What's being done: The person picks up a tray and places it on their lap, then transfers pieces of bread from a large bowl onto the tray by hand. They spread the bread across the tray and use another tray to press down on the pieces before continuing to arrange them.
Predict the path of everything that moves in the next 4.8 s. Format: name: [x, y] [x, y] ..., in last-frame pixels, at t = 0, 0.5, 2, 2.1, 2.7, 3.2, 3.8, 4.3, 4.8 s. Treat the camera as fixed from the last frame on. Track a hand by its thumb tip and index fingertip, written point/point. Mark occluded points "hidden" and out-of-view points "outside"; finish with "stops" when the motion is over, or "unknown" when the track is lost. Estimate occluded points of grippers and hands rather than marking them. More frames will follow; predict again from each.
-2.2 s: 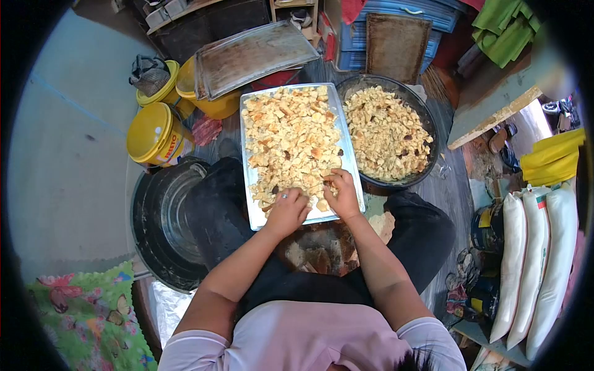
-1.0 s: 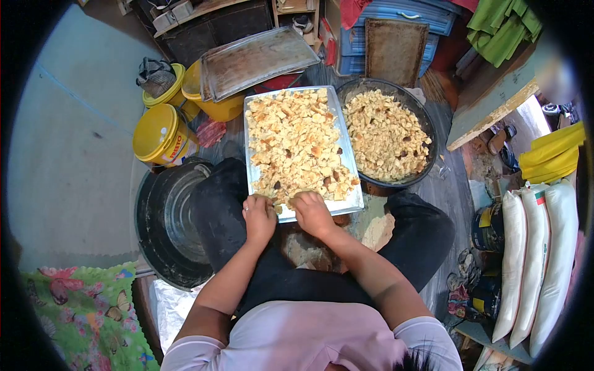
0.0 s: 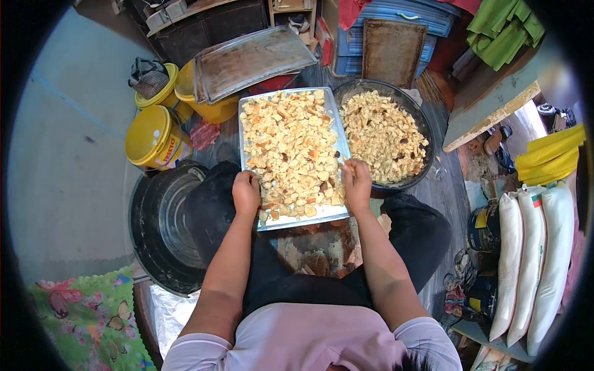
left hand: [255, 177]/[254, 174] [266, 165]/[258, 150] [317, 210]/[318, 190] [318, 211]/[318, 189] [320, 213]/[319, 188] [321, 208]/[314, 180] [273, 161]/[253, 146] [276, 163]/[256, 145] [253, 142]/[265, 139]
right hand: [345, 167]/[348, 161] [340, 182]/[349, 167] [328, 190]/[333, 172] [328, 181]/[334, 162] [338, 148]/[340, 139] [317, 156]/[315, 146] [342, 128]/[340, 124] [322, 145]/[332, 129] [256, 168]/[254, 144]

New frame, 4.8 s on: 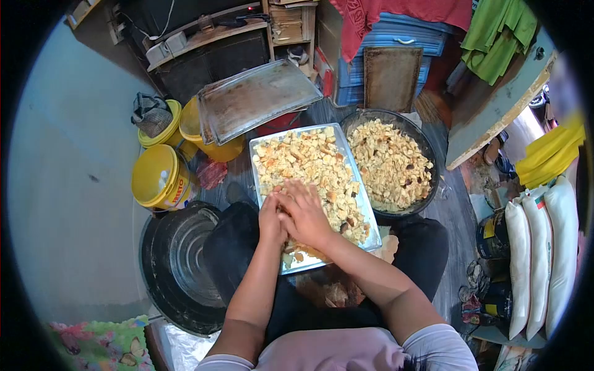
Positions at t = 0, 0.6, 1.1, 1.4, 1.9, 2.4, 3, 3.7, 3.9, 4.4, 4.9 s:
shiny silver baking tray: [261, 98] [261, 99] [262, 97] [258, 88] [271, 142] [317, 186] [308, 193] stops
left hand: [272, 188]/[283, 183] [216, 131]/[221, 134] [212, 127]/[215, 127] [218, 111]/[219, 111] [318, 258]/[310, 225] [259, 199]/[264, 201] [261, 216]/[254, 221] [244, 149]/[221, 136] [289, 134]/[269, 115] [296, 161]/[279, 146] [293, 126]/[285, 119]
right hand: [281, 216]/[277, 192] [315, 189]/[317, 173] [326, 185]/[326, 171] [320, 175]/[324, 153] [346, 150]/[339, 143] [369, 182]/[365, 174] [357, 179]/[363, 173] [338, 123]/[365, 90] [301, 127]/[320, 96] [306, 166]/[316, 147] [307, 168]/[317, 148]

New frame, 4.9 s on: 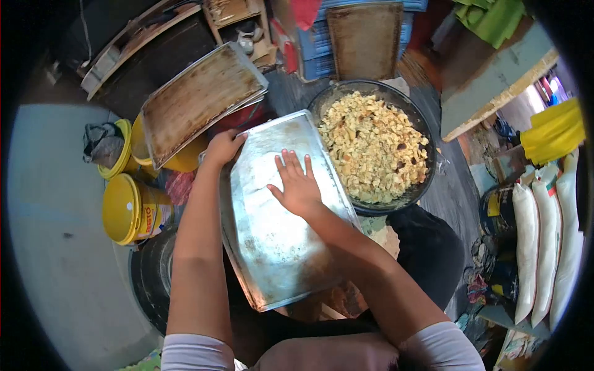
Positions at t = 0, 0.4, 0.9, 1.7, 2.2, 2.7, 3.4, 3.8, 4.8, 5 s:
small pale bread crumb: hidden hidden hidden [220, 158] [214, 136] hidden hidden hidden hidden hidden
left hand: [244, 130]/[235, 121] [174, 148]/[173, 144] [221, 169]/[227, 169] [216, 158]/[217, 154] [213, 135]/[214, 131] [226, 136]/[223, 139] [287, 116]/[276, 107] [365, 146]/[361, 131] [362, 149]/[353, 139] [362, 150]/[354, 139]
right hand: [270, 184]/[278, 155] [266, 177]/[273, 153] [268, 176]/[271, 154] [275, 177]/[276, 156] [270, 177]/[273, 156] [271, 177]/[275, 156] [298, 155]/[308, 133] [371, 137]/[386, 126] [336, 183]/[345, 163] [341, 171]/[346, 160]

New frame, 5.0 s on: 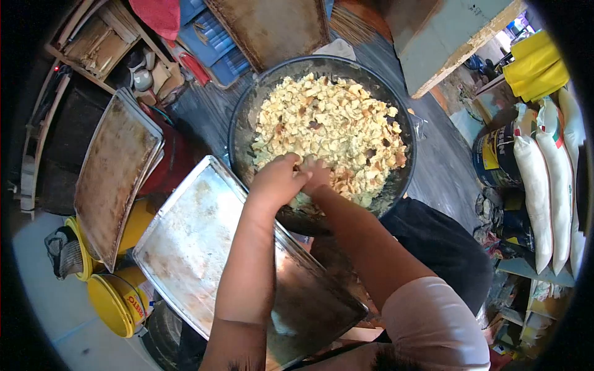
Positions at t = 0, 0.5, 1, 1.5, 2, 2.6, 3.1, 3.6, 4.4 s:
double handful of bread pieces: [303, 190] [311, 155] [229, 257] [235, 283] [232, 297] [230, 297] [234, 290] stops
left hand: [310, 174]/[295, 159] [289, 137]/[280, 125] [205, 274]/[199, 255] [206, 301]/[185, 287] [276, 352]/[262, 340] [272, 345]/[267, 335] [292, 336]/[281, 320] [259, 343]/[243, 334] [216, 340]/[208, 320]
right hand: [300, 185]/[302, 168] [324, 157]/[337, 133] [215, 295]/[202, 255] [269, 352]/[244, 339] [294, 331]/[278, 322] [288, 319]/[279, 308] [305, 206]/[316, 171] [331, 173]/[343, 150] [258, 356]/[237, 346]

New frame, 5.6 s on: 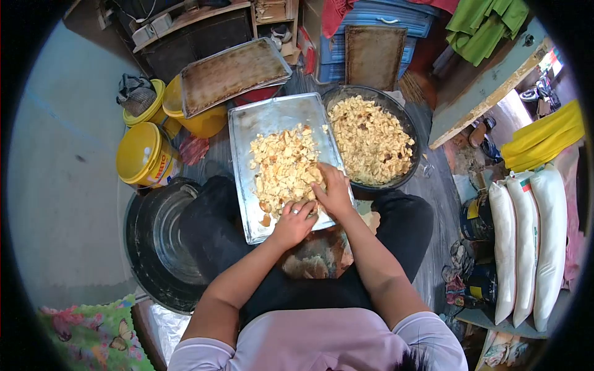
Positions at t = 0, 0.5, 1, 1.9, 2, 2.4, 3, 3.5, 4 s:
left hand: [313, 223]/[316, 214] [287, 179]/[287, 166] [264, 134]/[267, 128] [266, 174]/[264, 165] [263, 177]/[263, 169] [255, 181]/[258, 174] [260, 170]/[266, 162] [268, 149]/[268, 147] [251, 150]/[246, 146]
right hand: [315, 182]/[322, 162] [311, 149]/[312, 143] [293, 134]/[298, 132] [325, 154]/[327, 148] [324, 154]/[326, 149] [308, 164]/[311, 154] [316, 137]/[312, 131] [271, 152]/[274, 147] [261, 171]/[261, 167]

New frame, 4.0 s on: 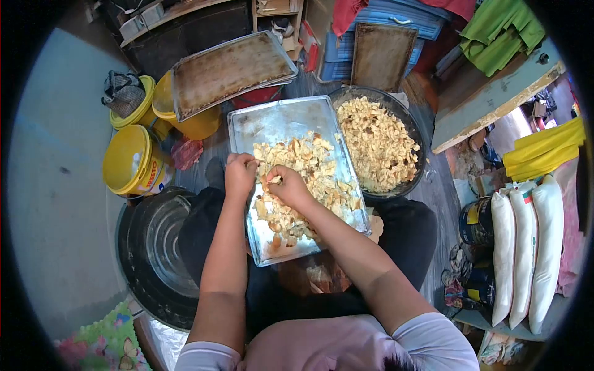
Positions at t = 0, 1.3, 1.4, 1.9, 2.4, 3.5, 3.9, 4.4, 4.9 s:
left hand: [256, 161]/[250, 157] [313, 237]/[308, 222] [322, 239]/[320, 222] [324, 249]/[324, 229] [331, 261]/[332, 250] [320, 282]/[316, 274] [323, 288]/[322, 282] [297, 230]/[298, 223] [310, 235]/[308, 230]
right hand: [270, 188]/[269, 183] [333, 223]/[340, 198] [338, 217]/[348, 193] [328, 239]/[330, 209] [339, 256]/[338, 244] [320, 254]/[320, 245] [351, 268]/[344, 265] [331, 229]/[325, 218] [337, 232]/[339, 213]

